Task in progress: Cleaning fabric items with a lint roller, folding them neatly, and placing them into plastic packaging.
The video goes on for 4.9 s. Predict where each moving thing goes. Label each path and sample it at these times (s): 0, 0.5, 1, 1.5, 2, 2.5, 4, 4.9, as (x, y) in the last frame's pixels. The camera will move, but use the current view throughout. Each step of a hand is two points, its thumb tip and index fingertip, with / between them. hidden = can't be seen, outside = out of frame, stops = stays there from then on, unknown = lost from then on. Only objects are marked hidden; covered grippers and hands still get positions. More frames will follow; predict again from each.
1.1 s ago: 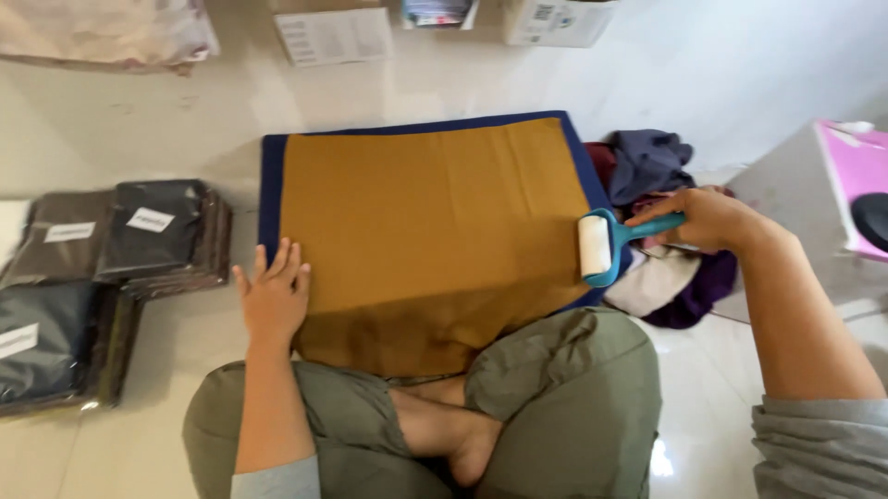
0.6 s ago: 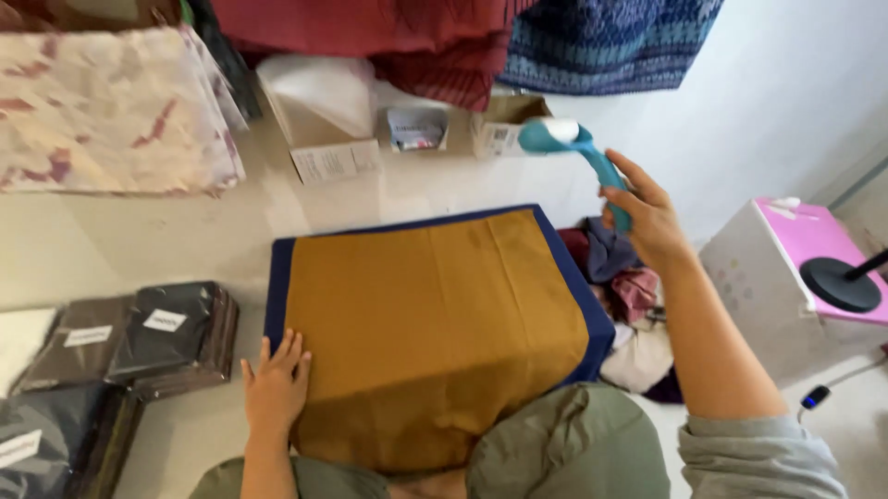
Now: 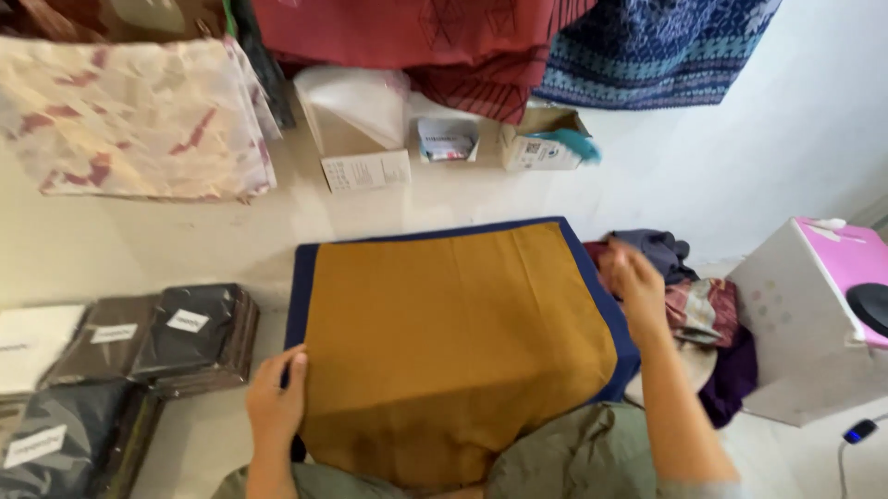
mustard yellow fabric: (451, 347) (448, 341) (449, 348) (454, 347) (447, 347) (457, 335) (449, 313) (455, 332)
left hand: (299, 358)/(303, 350) (310, 422)/(296, 435) (306, 437)/(292, 442) (298, 432)/(297, 438) (294, 430)/(294, 439) (280, 389)/(289, 394) (301, 246)/(285, 255) (363, 396)/(359, 407)
right hand: (618, 255)/(609, 244) (607, 363)/(603, 365) (591, 386)/(587, 375) (603, 374)/(599, 360) (588, 373)/(593, 369) (630, 338)/(632, 344) (591, 225)/(599, 233) (561, 359)/(566, 367)

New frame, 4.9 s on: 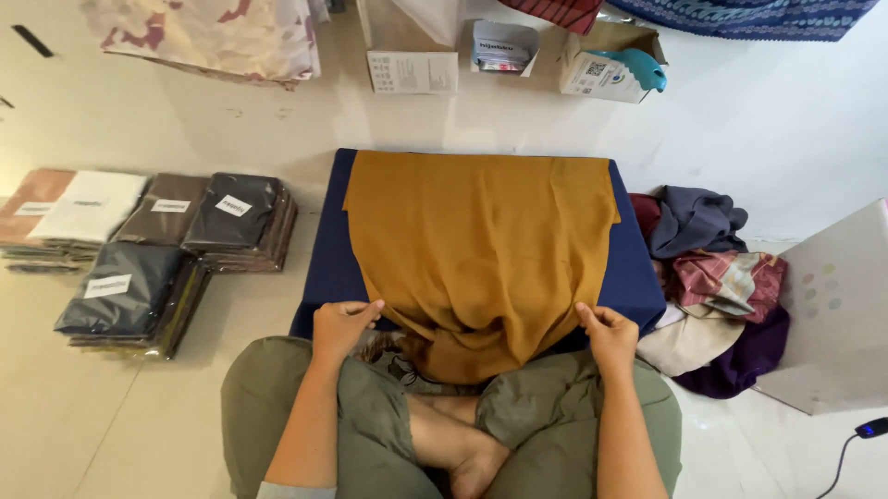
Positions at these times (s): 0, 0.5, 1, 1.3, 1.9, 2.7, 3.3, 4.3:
teal lint roller: (635, 64) (635, 64) (635, 64) (635, 64) hidden hidden hidden (676, 47)
left hand: (381, 302)/(377, 311) (336, 293)/(343, 298) (330, 297)/(334, 300) (335, 292)/(337, 298) (309, 293)/(314, 299) (296, 297)/(292, 318) (392, 252)/(378, 229) (388, 250)/(372, 221)
right hand: (580, 305)/(583, 314) (623, 294)/(617, 284) (625, 293)/(637, 288) (623, 299)/(654, 295) (633, 308)/(659, 306) (642, 305)/(665, 298) (532, 270)/(537, 243) (688, 95)/(709, 63)

